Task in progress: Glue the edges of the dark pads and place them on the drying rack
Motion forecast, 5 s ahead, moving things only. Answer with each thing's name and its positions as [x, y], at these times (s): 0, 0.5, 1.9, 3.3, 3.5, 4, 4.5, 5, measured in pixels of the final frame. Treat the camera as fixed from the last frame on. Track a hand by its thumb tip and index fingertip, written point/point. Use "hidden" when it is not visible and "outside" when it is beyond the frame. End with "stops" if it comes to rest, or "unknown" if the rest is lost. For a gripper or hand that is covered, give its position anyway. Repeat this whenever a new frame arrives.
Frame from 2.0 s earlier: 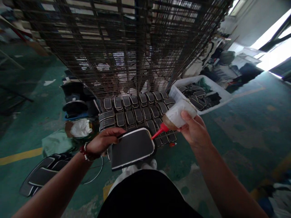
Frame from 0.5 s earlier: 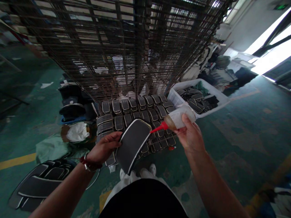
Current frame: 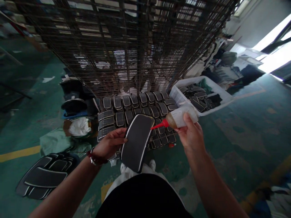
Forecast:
glue bottle with red nozzle: [179, 117] [173, 125] [172, 130] [173, 129] [161, 136] [156, 138] [162, 138] [187, 117]
dark pad with white edging: [137, 142] [134, 142] [129, 130] [128, 121] [137, 118] [142, 121] [141, 132] [138, 135]
left hand: [129, 141]/[130, 133] [128, 136]/[128, 129] [119, 135]/[117, 128] [126, 130]/[123, 129] [137, 128]/[136, 127] [147, 134]/[147, 132] [124, 127]/[127, 123] [128, 141]/[132, 123]
right hand: [185, 113]/[183, 114] [177, 123]/[177, 120] [177, 130]/[178, 120] [179, 126]/[174, 124] [167, 133]/[161, 130] [163, 134]/[157, 130] [164, 131]/[159, 130] [195, 111]/[187, 108]

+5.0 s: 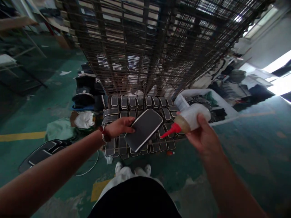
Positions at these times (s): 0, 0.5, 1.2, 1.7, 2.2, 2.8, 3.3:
glue bottle with red nozzle: [190, 119] [195, 112] [194, 116] [187, 125] [178, 135] [173, 142] [163, 137]
dark pad with white edging: [144, 130] [143, 136] [143, 135] [142, 138] [136, 143] [134, 136] [133, 130]
left hand: [134, 133]/[139, 118] [129, 136]/[137, 122] [135, 137]/[140, 130] [136, 136]/[140, 129] [134, 134]/[139, 128] [131, 129]/[133, 125] [128, 127]/[127, 123]
right hand: [198, 113]/[191, 111] [203, 109]/[198, 108] [202, 113]/[199, 111] [194, 121]/[192, 119] [183, 132]/[182, 125] [178, 145]/[178, 133] [171, 131]/[166, 131]

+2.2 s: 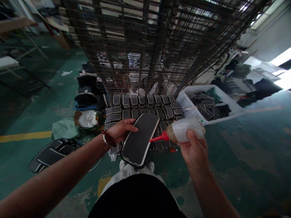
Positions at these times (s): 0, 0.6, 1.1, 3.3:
glue bottle with red nozzle: [184, 131] [179, 139] [167, 133] hidden
dark pad with white edging: [140, 139] [138, 133] [137, 126] [160, 110]
left hand: [139, 130]/[143, 125] [135, 126]/[137, 122] [132, 124]/[131, 120] [158, 108]/[157, 109]
right hand: [189, 128]/[188, 120] [184, 141]/[184, 129] [175, 127]/[171, 127] unknown

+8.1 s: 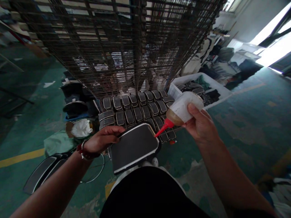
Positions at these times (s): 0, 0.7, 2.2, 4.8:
glue bottle with red nozzle: [183, 110] [184, 107] [169, 127] [157, 129]
dark pad with white edging: [135, 147] [136, 138] [125, 130] [149, 115]
left hand: [121, 142]/[127, 137] [126, 137]/[128, 132] [114, 129]/[115, 122] [150, 128]/[150, 124]
right hand: [189, 103]/[184, 105] [191, 102]/[188, 101] [173, 124]/[174, 114] [166, 125]/[161, 123]

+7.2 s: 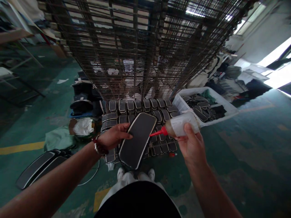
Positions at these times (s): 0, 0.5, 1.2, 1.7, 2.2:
glue bottle with red nozzle: [181, 125] [173, 137] [169, 150] [163, 134] [154, 128]
dark pad with white edging: [138, 140] [133, 145] [127, 139] [130, 138] [132, 145]
left hand: [133, 139]/[136, 132] [129, 139]/[132, 133] [123, 134]/[127, 127] [125, 136]/[125, 130] [128, 145]/[133, 136]
right hand: [186, 123]/[185, 121] [176, 136]/[177, 126] [172, 157]/[178, 136] [169, 130]/[165, 129] [155, 129]/[159, 121]

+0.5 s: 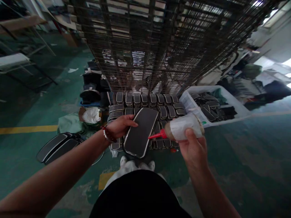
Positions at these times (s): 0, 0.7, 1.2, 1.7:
glue bottle with red nozzle: [183, 128] [179, 139] [172, 126] [163, 119]
dark pad with white edging: [141, 132] [135, 127] [138, 126] [140, 132]
left hand: [138, 126]/[141, 121] [132, 121]/[136, 116] [134, 124]/[134, 119] [137, 132]/[141, 124]
right hand: [187, 127]/[188, 118] [183, 145]/[188, 127] [179, 122]/[174, 120] [165, 119]/[169, 113]

